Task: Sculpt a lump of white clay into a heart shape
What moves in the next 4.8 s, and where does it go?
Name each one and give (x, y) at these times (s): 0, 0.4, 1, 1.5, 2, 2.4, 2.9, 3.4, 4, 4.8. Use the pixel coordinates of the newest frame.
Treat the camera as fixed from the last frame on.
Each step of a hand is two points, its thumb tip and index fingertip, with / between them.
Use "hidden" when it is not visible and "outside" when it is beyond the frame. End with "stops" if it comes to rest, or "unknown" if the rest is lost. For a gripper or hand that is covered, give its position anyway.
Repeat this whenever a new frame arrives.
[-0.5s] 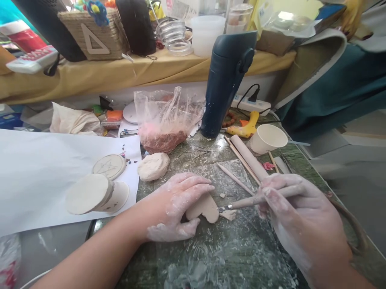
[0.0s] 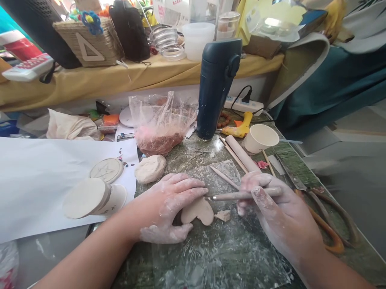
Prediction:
metal-tipped sculpting knife: (244, 195) (249, 211) (240, 220) (238, 239) (233, 233) (239, 234) (234, 236) (240, 220) (248, 232) (240, 236)
left hand: (191, 227)/(212, 196) (203, 242)/(206, 192) (203, 234)/(208, 195) (201, 233)/(208, 196) stops
right hand: (252, 189)/(248, 199) (248, 208)/(241, 209) (235, 222)/(233, 226) (226, 243)/(221, 245) (224, 236)/(218, 234) (234, 236)/(225, 233) (228, 239)/(219, 237) (235, 223)/(231, 223) (235, 233)/(229, 230) (229, 239)/(220, 236)

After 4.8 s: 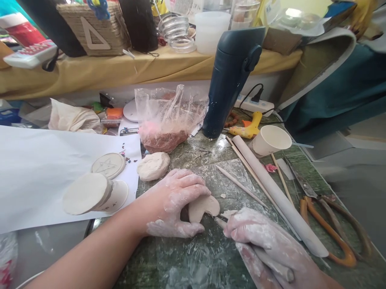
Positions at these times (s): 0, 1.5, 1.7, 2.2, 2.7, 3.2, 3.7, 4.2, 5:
metal-tipped sculpting knife: (249, 244) (260, 233) (254, 244) (241, 241) (257, 249) (249, 246) (258, 204) (251, 190) (246, 195)
left hand: (204, 234)/(212, 198) (206, 231)/(215, 191) (207, 227)/(216, 190) (208, 227)/(215, 191) (210, 228)/(215, 192) (208, 227)/(216, 191) (209, 230)/(214, 191) (206, 230)/(215, 191) (206, 226)/(216, 191)
right hand: (237, 246)/(228, 243) (244, 229)/(238, 224) (243, 239)/(232, 233) (241, 244)/(229, 242) (249, 242)/(236, 238) (248, 244)/(237, 240) (247, 197)/(243, 207) (255, 183)/(248, 189) (246, 183)/(245, 186)

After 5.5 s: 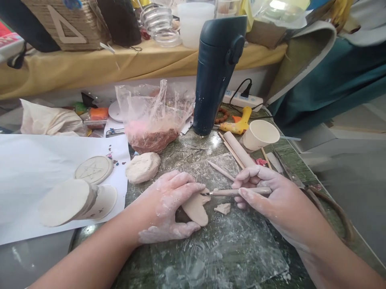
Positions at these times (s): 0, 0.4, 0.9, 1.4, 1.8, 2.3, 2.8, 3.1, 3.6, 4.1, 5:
metal-tipped sculpting knife: (237, 192) (241, 193) (236, 197) (244, 195) (233, 196) (232, 197) (238, 199) (242, 198) (241, 196) (241, 196) (240, 200)
right hand: (235, 191)/(235, 182) (237, 191)/(244, 199) (237, 194)/(238, 202) (245, 191)/(242, 197) (235, 193)/(233, 196) (236, 194)/(235, 198) (238, 198)/(238, 204) (241, 198)/(243, 202) stops

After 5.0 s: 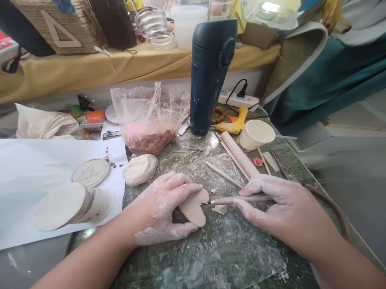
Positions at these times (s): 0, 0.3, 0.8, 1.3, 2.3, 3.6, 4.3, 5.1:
heart-shaped white clay piece: (194, 207) (194, 208) (194, 207) (195, 200) (195, 215) (195, 208) (198, 214) (198, 216)
metal-tipped sculpting knife: (237, 200) (234, 199) (241, 191) (241, 173) (224, 179) (232, 207) (235, 234) (229, 230)
left hand: (195, 226)/(204, 190) (196, 226)/(205, 189) (196, 230)/(205, 189) (202, 223)/(202, 182) (199, 234)/(210, 195) (196, 220)/(215, 195) (203, 239)/(218, 206) (199, 217)/(219, 206)
right hand: (239, 198)/(241, 202) (233, 198)/(237, 204) (242, 192)/(244, 196) (247, 178)/(241, 175) (229, 186)/(221, 175) (241, 205)/(229, 195) (247, 252)/(236, 235) (233, 238)/(223, 222)

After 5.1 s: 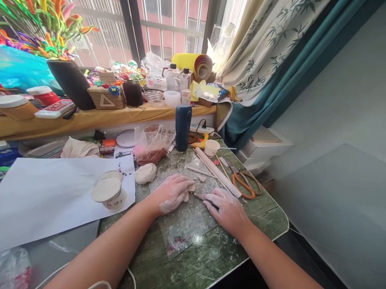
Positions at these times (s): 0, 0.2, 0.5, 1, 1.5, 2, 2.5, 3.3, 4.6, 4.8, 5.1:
metal-tipped sculpting knife: (204, 200) (206, 198) (206, 197) (206, 196) (207, 193) (207, 192) (207, 192) (207, 193) (207, 191) stops
right hand: (206, 202)/(202, 197) (207, 200)/(203, 196) (208, 199)/(203, 194) (209, 197)/(205, 194) (211, 196)/(205, 193) (212, 194)/(207, 191) (212, 194)/(207, 192) (210, 195)/(205, 192) (209, 193)/(204, 191) stops

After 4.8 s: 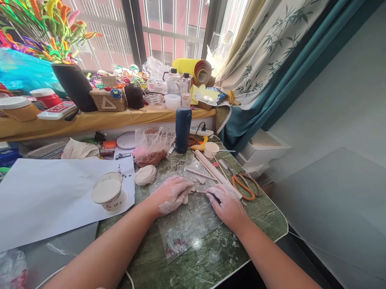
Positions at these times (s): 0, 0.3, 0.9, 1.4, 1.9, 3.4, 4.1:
metal-tipped sculpting knife: (205, 192) (206, 192) (208, 192) (208, 198) (208, 200) (208, 197) (207, 196)
left hand: (187, 191)/(196, 187) (187, 192)/(196, 188) (186, 192)/(196, 189) (186, 196)/(195, 197) stops
right hand: (210, 195)/(205, 192) (211, 194)/(206, 192) (205, 193)/(206, 194) (205, 199)/(207, 197) (203, 200)/(207, 201) (205, 200)/(200, 196) (207, 200)/(201, 196)

